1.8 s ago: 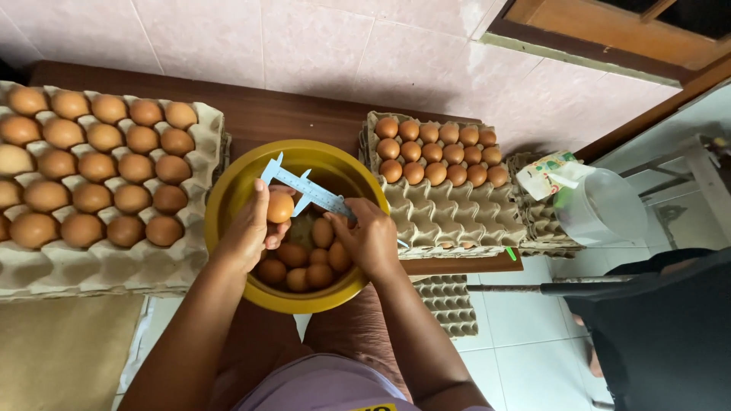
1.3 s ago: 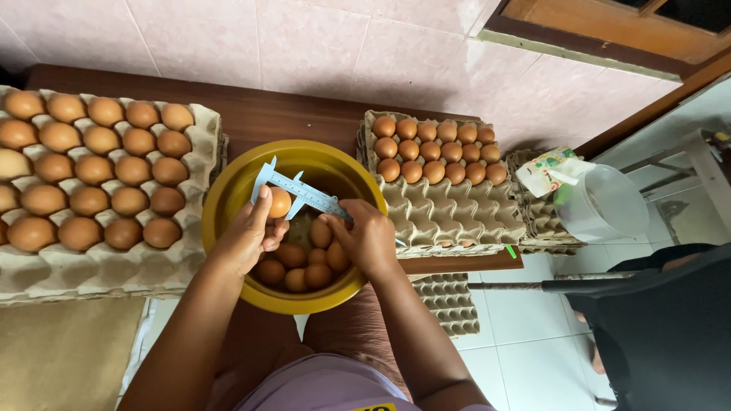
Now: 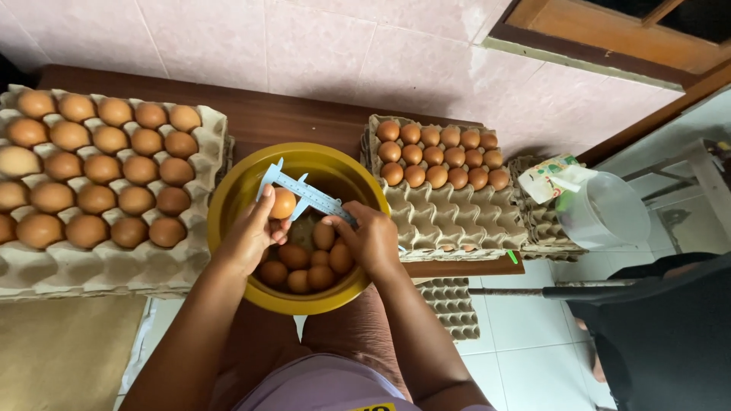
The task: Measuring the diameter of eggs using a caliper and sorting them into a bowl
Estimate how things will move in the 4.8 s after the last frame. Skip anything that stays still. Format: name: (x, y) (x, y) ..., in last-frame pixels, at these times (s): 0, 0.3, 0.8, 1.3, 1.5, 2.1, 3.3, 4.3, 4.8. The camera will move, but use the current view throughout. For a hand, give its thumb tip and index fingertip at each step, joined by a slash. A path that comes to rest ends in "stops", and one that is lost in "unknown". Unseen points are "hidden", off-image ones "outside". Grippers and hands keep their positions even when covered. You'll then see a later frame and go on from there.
light blue caliper: (308, 194) (308, 195) (308, 194) (307, 196) (307, 196) (308, 193) (321, 182) (319, 189) (313, 190)
left hand: (268, 183)/(291, 211) (270, 181)/(290, 217) (272, 181)/(290, 212) (270, 181)/(289, 210) (270, 181)/(288, 209) (269, 182)/(289, 198) (294, 208)/(283, 185) (293, 204)/(286, 178) (285, 204)/(272, 167)
right hand: (327, 220)/(339, 211) (327, 220)/(340, 211) (327, 221)/(342, 207) (328, 221)/(340, 209) (328, 221)/(339, 209) (332, 220)/(342, 208) (335, 213)/(352, 201) (337, 216)/(352, 205) (332, 218)/(346, 205)

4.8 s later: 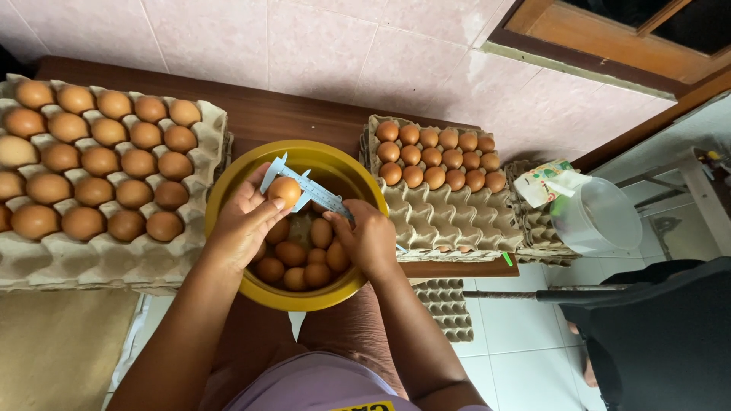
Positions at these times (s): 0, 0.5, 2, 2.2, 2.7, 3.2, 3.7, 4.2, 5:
left hand: (284, 202)/(271, 165) (283, 201)/(271, 165) (283, 195)/(281, 179) (283, 194)/(284, 186) (284, 194)/(286, 195) (277, 186)/(287, 190) (275, 185)/(284, 183) (283, 192)/(278, 180) (284, 190)/(286, 189)

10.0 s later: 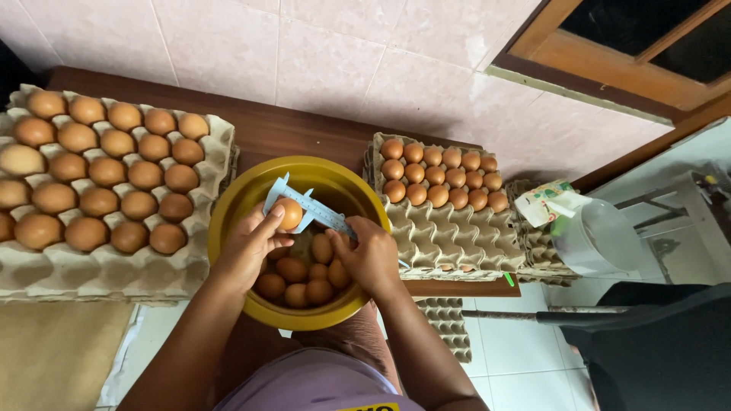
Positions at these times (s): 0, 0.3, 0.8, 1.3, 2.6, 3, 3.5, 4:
left hand: (281, 207)/(288, 205) (276, 204)/(286, 203) (274, 204)/(285, 205) (283, 208)/(286, 204) (275, 202)/(285, 209) (295, 217)/(284, 205) (289, 207)/(287, 204) (283, 206)/(285, 205)

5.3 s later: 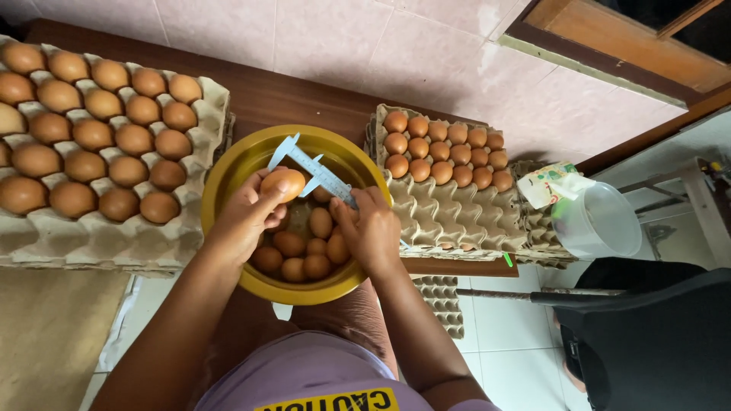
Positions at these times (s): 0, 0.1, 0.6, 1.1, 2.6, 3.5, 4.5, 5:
light blue caliper: (318, 171) (312, 175) (311, 177) (310, 178) (304, 209) (303, 201) (335, 154) (333, 160)
brown egg: (284, 185) (285, 187) (287, 182) (281, 186) (147, 231) (160, 211) (153, 243) (153, 243)
pale cream egg: hidden hidden hidden hidden (275, 193) hidden (303, 183) (287, 171)
left hand: (288, 188)/(283, 172) (291, 192)/(284, 176) (286, 189)/(284, 174) (291, 194)/(286, 180) (173, 245)/(144, 211) (193, 222)/(169, 187) (304, 188)/(296, 174) (283, 170)/(281, 162)
right hand: (333, 203)/(351, 195) (330, 206)/(348, 196) (330, 206)/(346, 195) (328, 209)/(343, 201) (315, 220)/(331, 203) (326, 219)/(332, 196) (343, 190)/(362, 175) (338, 191)/(363, 177)

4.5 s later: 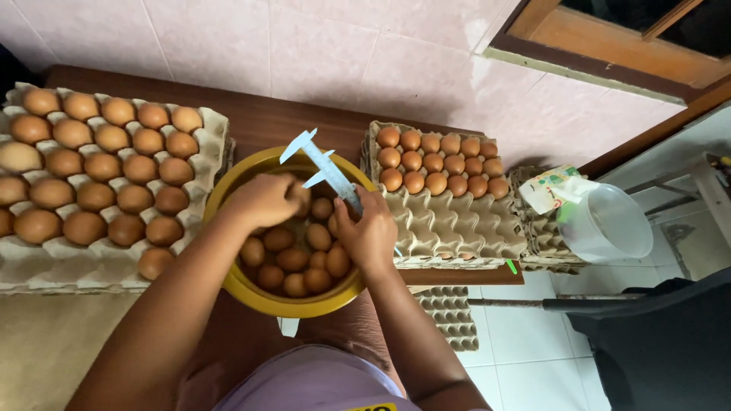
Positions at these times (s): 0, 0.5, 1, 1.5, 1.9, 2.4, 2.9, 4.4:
light blue caliper: (328, 168) (326, 174) (324, 174) (323, 177) (309, 170) (301, 176) (293, 178) (296, 180)
pale cream egg: (298, 198) (280, 186) (281, 191) (281, 193) (260, 180) (258, 178) (260, 181) (265, 182)
left hand: (299, 202)/(292, 189) (277, 186)/(276, 179) (280, 188)/(280, 179) (279, 192)/(278, 173) (260, 180)/(257, 167) (253, 178)/(234, 151) (258, 179)/(239, 156) (262, 180)/(242, 151)
right hand: (336, 202)/(355, 187) (332, 203)/(356, 188) (336, 204)/(355, 181) (333, 207)/(348, 188) (330, 210)/(345, 191) (324, 213)/(340, 195) (318, 214)/(334, 194) (317, 215)/(332, 191)

